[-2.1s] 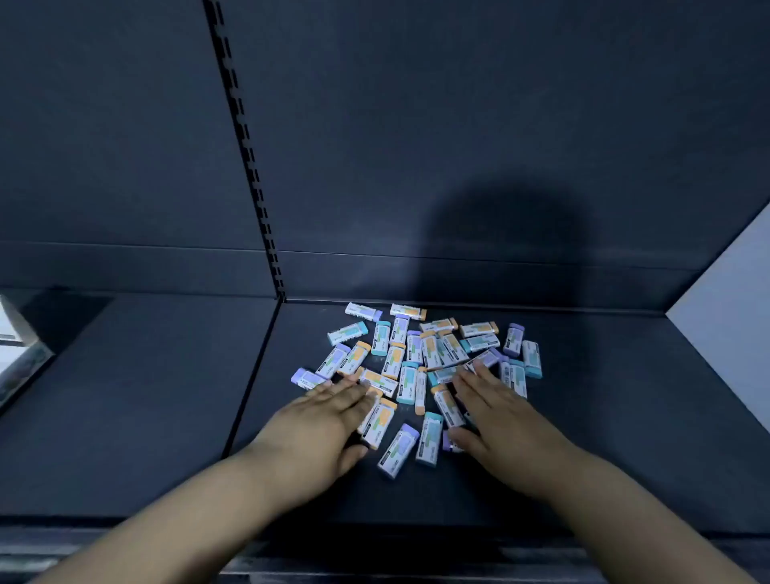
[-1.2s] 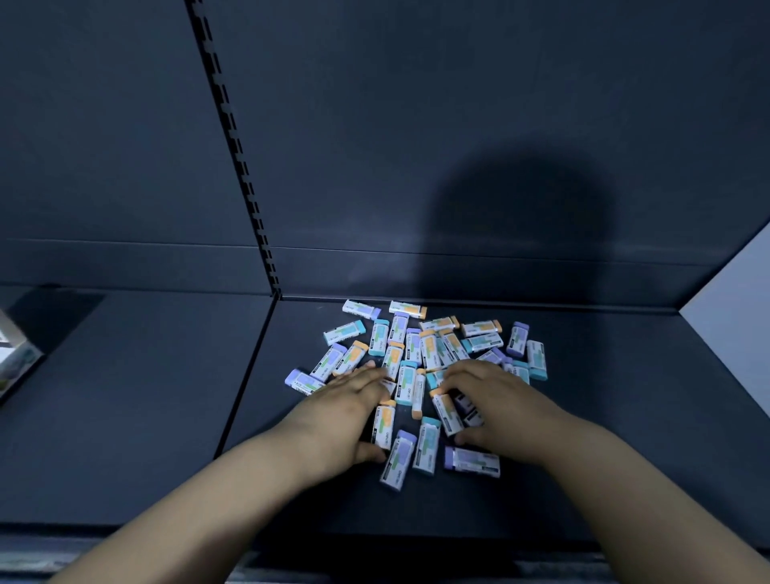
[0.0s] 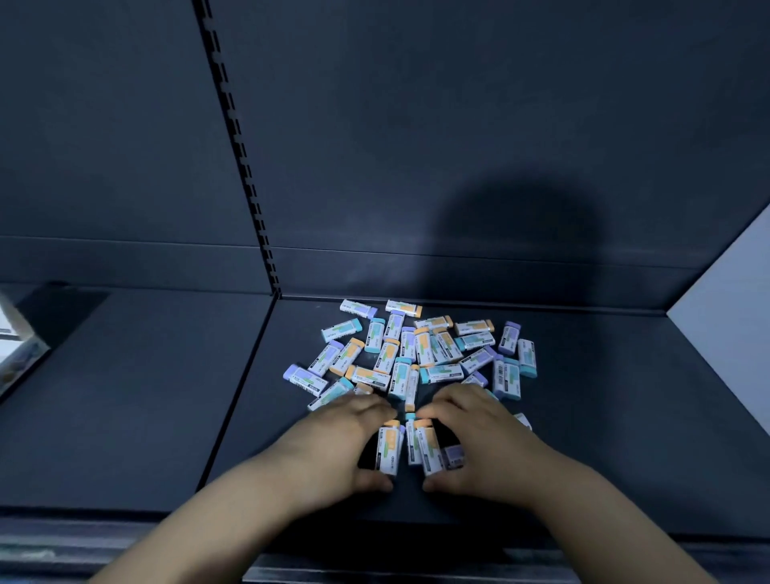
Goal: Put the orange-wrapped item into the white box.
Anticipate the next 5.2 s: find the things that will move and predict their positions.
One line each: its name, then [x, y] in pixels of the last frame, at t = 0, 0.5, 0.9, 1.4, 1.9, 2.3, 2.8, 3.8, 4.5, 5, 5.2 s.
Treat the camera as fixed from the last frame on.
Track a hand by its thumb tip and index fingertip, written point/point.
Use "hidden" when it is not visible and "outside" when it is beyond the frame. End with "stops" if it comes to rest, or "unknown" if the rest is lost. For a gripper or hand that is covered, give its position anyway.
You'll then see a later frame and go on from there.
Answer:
orange-wrapped eraser: [387, 448] [386, 453] [386, 453] [389, 451] [335, 427] [136, 402] [42, 383] outside outside outside outside
orange-wrapped eraser: [428, 447] [416, 440] [437, 446] [419, 444] [362, 425] [166, 409] [44, 382] outside outside outside outside
left hand: [404, 473]/[411, 389] [405, 475]/[411, 404] [406, 476]/[408, 392] [407, 475]/[403, 395] [346, 454]/[347, 387] [124, 427]/[161, 369] [29, 422]/[52, 351] outside outside outside outside
right hand: [414, 480]/[407, 405] [410, 469]/[401, 401] [422, 468]/[428, 410] [413, 473]/[412, 398] [350, 450]/[350, 373] [138, 435]/[165, 358] [11, 405]/[34, 333] outside outside outside outside

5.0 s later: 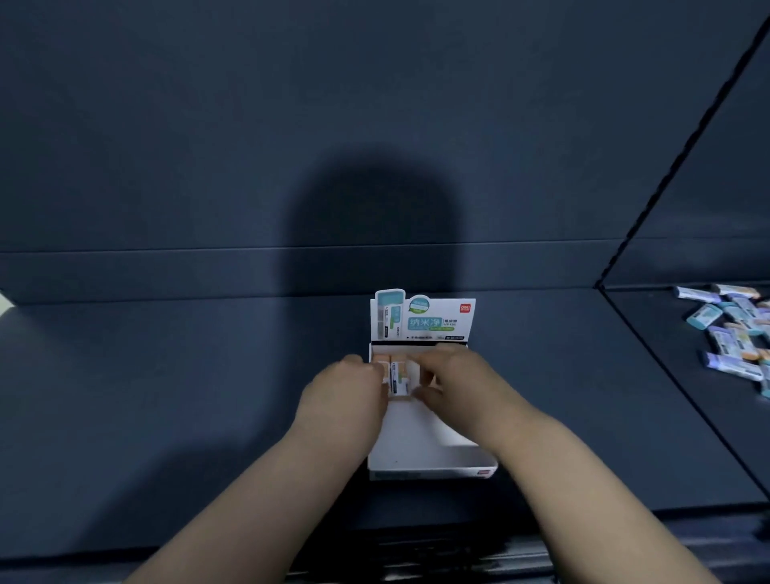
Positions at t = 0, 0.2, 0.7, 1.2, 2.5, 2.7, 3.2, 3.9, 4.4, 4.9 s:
left hand: [380, 373]/[374, 374] [388, 360]/[387, 353] [577, 366]/[548, 351] [661, 399]/[629, 370] outside outside outside outside outside outside
right hand: [411, 378]/[395, 354] [431, 370]/[422, 333] [570, 374]/[554, 340] [678, 410]/[658, 384] outside outside outside outside outside outside

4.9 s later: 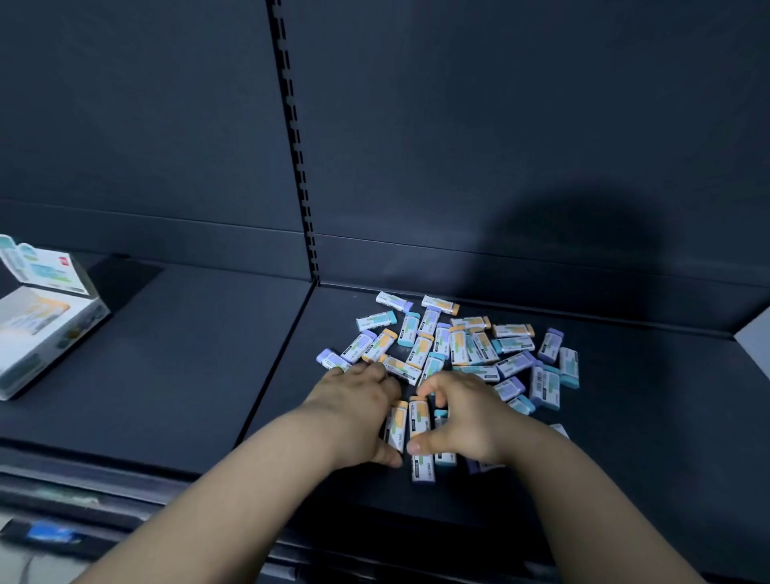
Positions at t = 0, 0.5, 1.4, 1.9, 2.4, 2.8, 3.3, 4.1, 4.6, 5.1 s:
orange-wrapped eraser: [396, 425] [398, 417] [99, 347] [11, 308] [40, 319] [50, 326] [57, 317] stops
orange-wrapped eraser: [419, 420] [419, 414] [85, 340] [17, 316] [23, 311] [33, 322] [34, 312] hidden hidden [13, 315]
left hand: [408, 450]/[406, 382] [413, 440]/[410, 372] [93, 372]/[120, 308] [14, 322]/[35, 266] [32, 329]/[65, 287] [37, 332]/[74, 299] [42, 318]/[63, 308] [44, 315]/[69, 299] [107, 313]/[103, 300] [255, 365]/[271, 334]
right hand: [401, 444]/[410, 390] [404, 443]/[410, 382] [78, 371]/[105, 318] [25, 348]/[37, 300] [33, 322]/[63, 291] [60, 323]/[79, 307] [55, 318]/[78, 301] [39, 317]/[75, 291] [169, 363]/[196, 338] [284, 396]/[307, 368]

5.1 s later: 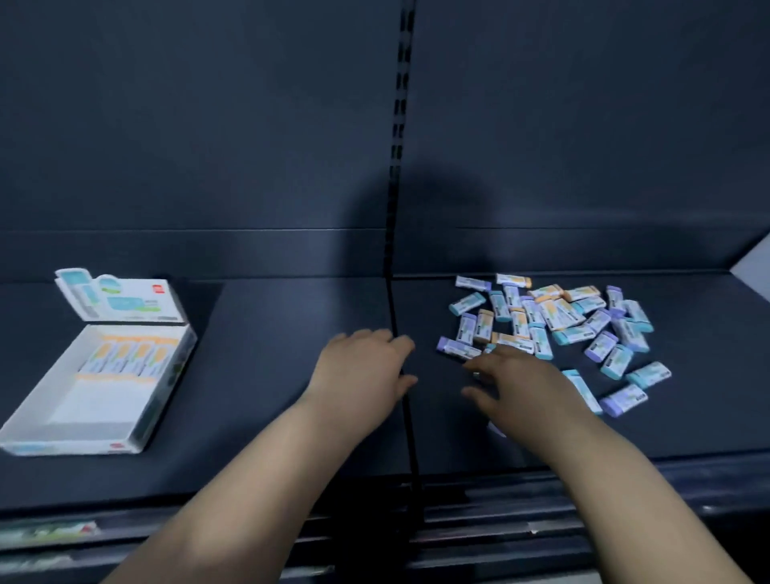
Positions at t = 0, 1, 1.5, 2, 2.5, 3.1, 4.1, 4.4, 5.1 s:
orange-wrapped eraser: [513, 343] [513, 343] [530, 364] [526, 352] [523, 362] [529, 363] [534, 348] [534, 357] [357, 390]
orange-wrapped eraser: [484, 325] [484, 325] [484, 325] [484, 325] [491, 316] [482, 334] [527, 347] [536, 355] [331, 395]
left hand: [424, 361]/[418, 330] [511, 342]/[515, 323] [527, 346]/[536, 341] [483, 318]/[474, 309] [493, 312]/[476, 314] [489, 337]/[492, 302] [546, 359]/[531, 307] [556, 365]/[540, 309] [354, 412]/[350, 334]
right hand: [458, 384]/[457, 356] [606, 355]/[586, 339] [555, 351]/[538, 335] [539, 340]/[543, 344] [536, 373]/[560, 369] [545, 368]/[511, 325] [551, 365]/[531, 315] [549, 379]/[530, 326] [332, 416]/[337, 351]

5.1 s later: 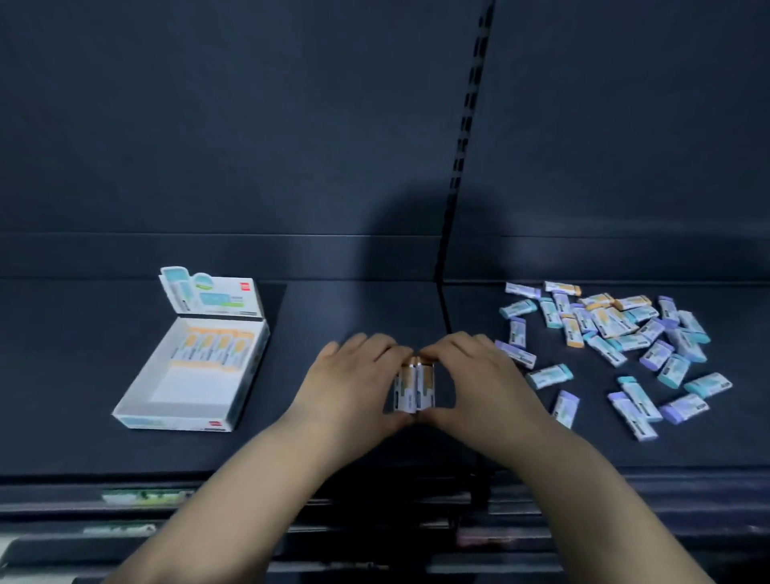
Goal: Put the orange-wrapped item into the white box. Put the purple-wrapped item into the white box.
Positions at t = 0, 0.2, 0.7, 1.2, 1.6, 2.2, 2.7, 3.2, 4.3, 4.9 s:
orange-wrapped eraser: [425, 385] [385, 381] [251, 357] [208, 351] [235, 346] [249, 349] [245, 346] [245, 342] stops
orange-wrapped eraser: [407, 388] [365, 386] [207, 368] [116, 370] [144, 371] hidden hidden hidden [159, 382] [159, 382]
left hand: [430, 403]/[424, 332] [376, 428]/[368, 372] [214, 424]/[209, 362] [143, 382]/[161, 311] [160, 364]/[185, 334] [170, 379]/[187, 368] [170, 387]/[185, 370] [168, 391]/[181, 372] [259, 380]/[271, 359] [482, 420]/[477, 370]
right hand: [408, 406]/[409, 348] [372, 401]/[368, 348] [231, 383]/[239, 323] [185, 368]/[203, 312] [221, 354]/[229, 308] [243, 351]/[241, 323] [243, 350]/[248, 331] [219, 350]/[249, 330] [273, 374]/[293, 360] [519, 435]/[524, 415]

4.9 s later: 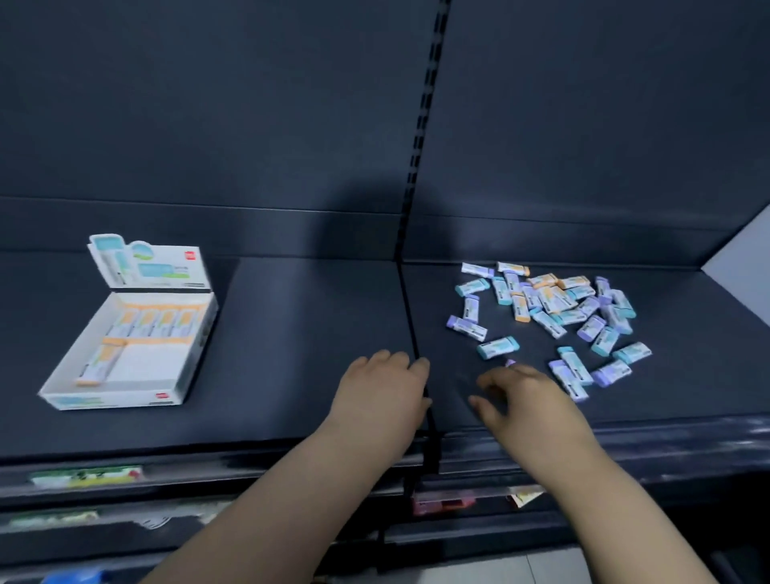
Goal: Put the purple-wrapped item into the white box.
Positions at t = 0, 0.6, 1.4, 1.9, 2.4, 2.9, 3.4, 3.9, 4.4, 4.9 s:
orange-wrapped eraser: [520, 307] [520, 307] [520, 303] [525, 315] [521, 321] [526, 327] [534, 340] [527, 333] [419, 342] [318, 363]
orange-wrapped eraser: [549, 299] [549, 299] [549, 299] [549, 299] [546, 298] [573, 298] [550, 334] [540, 329] [433, 336] [334, 356]
left hand: [435, 385]/[431, 340] [466, 345]/[460, 322] [529, 317]/[515, 301] [526, 306]/[510, 316] [522, 322]/[526, 286] [540, 336]/[528, 297] [551, 350]/[536, 312] [546, 340]/[523, 298] [440, 352]/[431, 300] [330, 394]/[328, 341]
right hand: [469, 398]/[474, 380] [509, 350]/[513, 341] [595, 309]/[584, 302] [575, 299]/[569, 296] [548, 305]/[533, 271] [575, 313]/[563, 288] [554, 348]/[530, 307] [544, 344]/[527, 306] [428, 360]/[422, 316] [323, 381]/[325, 328]

